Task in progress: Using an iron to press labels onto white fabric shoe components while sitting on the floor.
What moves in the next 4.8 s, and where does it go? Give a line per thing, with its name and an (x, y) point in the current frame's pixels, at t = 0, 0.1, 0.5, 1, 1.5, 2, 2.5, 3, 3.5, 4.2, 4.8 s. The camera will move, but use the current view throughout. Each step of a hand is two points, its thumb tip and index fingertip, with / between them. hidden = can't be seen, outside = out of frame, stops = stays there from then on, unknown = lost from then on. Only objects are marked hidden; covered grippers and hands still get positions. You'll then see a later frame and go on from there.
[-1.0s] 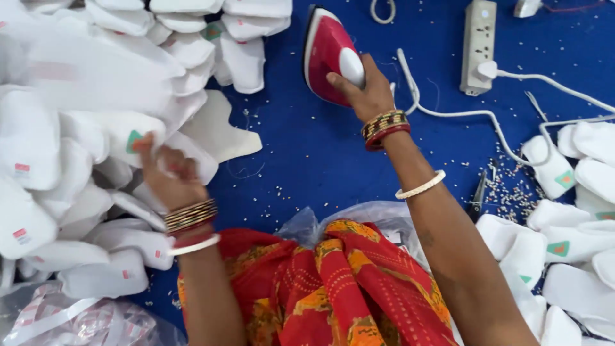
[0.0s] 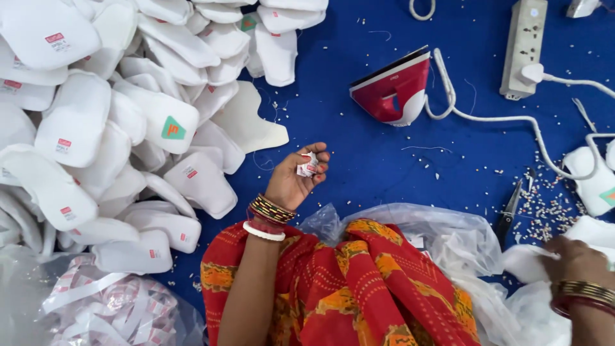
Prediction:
red and white iron: (394, 89) (394, 89) (394, 89) (394, 89) (394, 89) (394, 89) (394, 89) (365, 117) (348, 132) (359, 160) (369, 78)
bunch of small labels: (307, 165) (306, 164) (299, 162) hidden hidden hidden hidden hidden hidden hidden (188, 168)
white fabric shoe piece: (530, 262) (537, 251) (333, 180) (327, 175) (333, 153) (331, 155) (328, 154) (328, 158) (328, 159) (324, 159) (4, 31)
small white label with red logo: hidden hidden hidden (325, 149) (355, 153) (348, 150) (343, 149) (339, 152) hidden hidden hidden
left hand: (305, 157)/(320, 147) (306, 157)/(321, 146) (308, 157)/(316, 135) (317, 147)/(322, 137) (341, 178)/(334, 168) (339, 174)/(338, 154) (337, 174)/(339, 146) (335, 176)/(336, 148) (328, 173)/(310, 162) (332, 171)/(303, 159) (181, 146)/(180, 132)
right hand: (538, 260)/(550, 250) (550, 253)/(558, 246) (347, 159)/(339, 154) (326, 158)/(325, 146) (361, 159)/(361, 156) (354, 148)/(355, 148) (357, 144)/(378, 139) (356, 106)/(382, 101) (334, 125)/(362, 119) (343, 168)/(366, 154) (369, 99)/(384, 86)

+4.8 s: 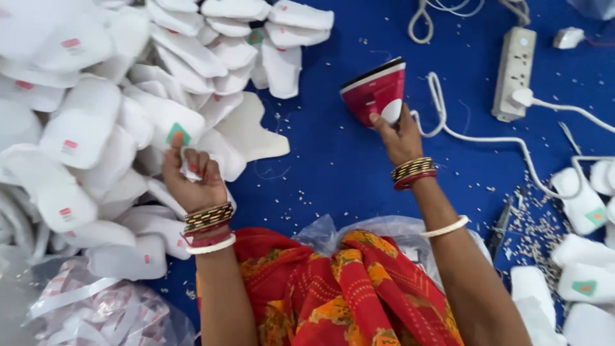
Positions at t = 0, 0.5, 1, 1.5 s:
bunch of small labels: (191, 171) (312, 178) (312, 172) (303, 162)
white fabric shoe piece: (531, 293) (525, 298) (522, 301) (359, 157)
left hand: (185, 150)/(186, 136) (312, 168)/(326, 158) (319, 165)/(327, 149) (307, 155)/(313, 152)
right hand: (372, 113)/(386, 101) (495, 207)/(489, 199) (507, 289)/(544, 270) (375, 199)/(370, 185)

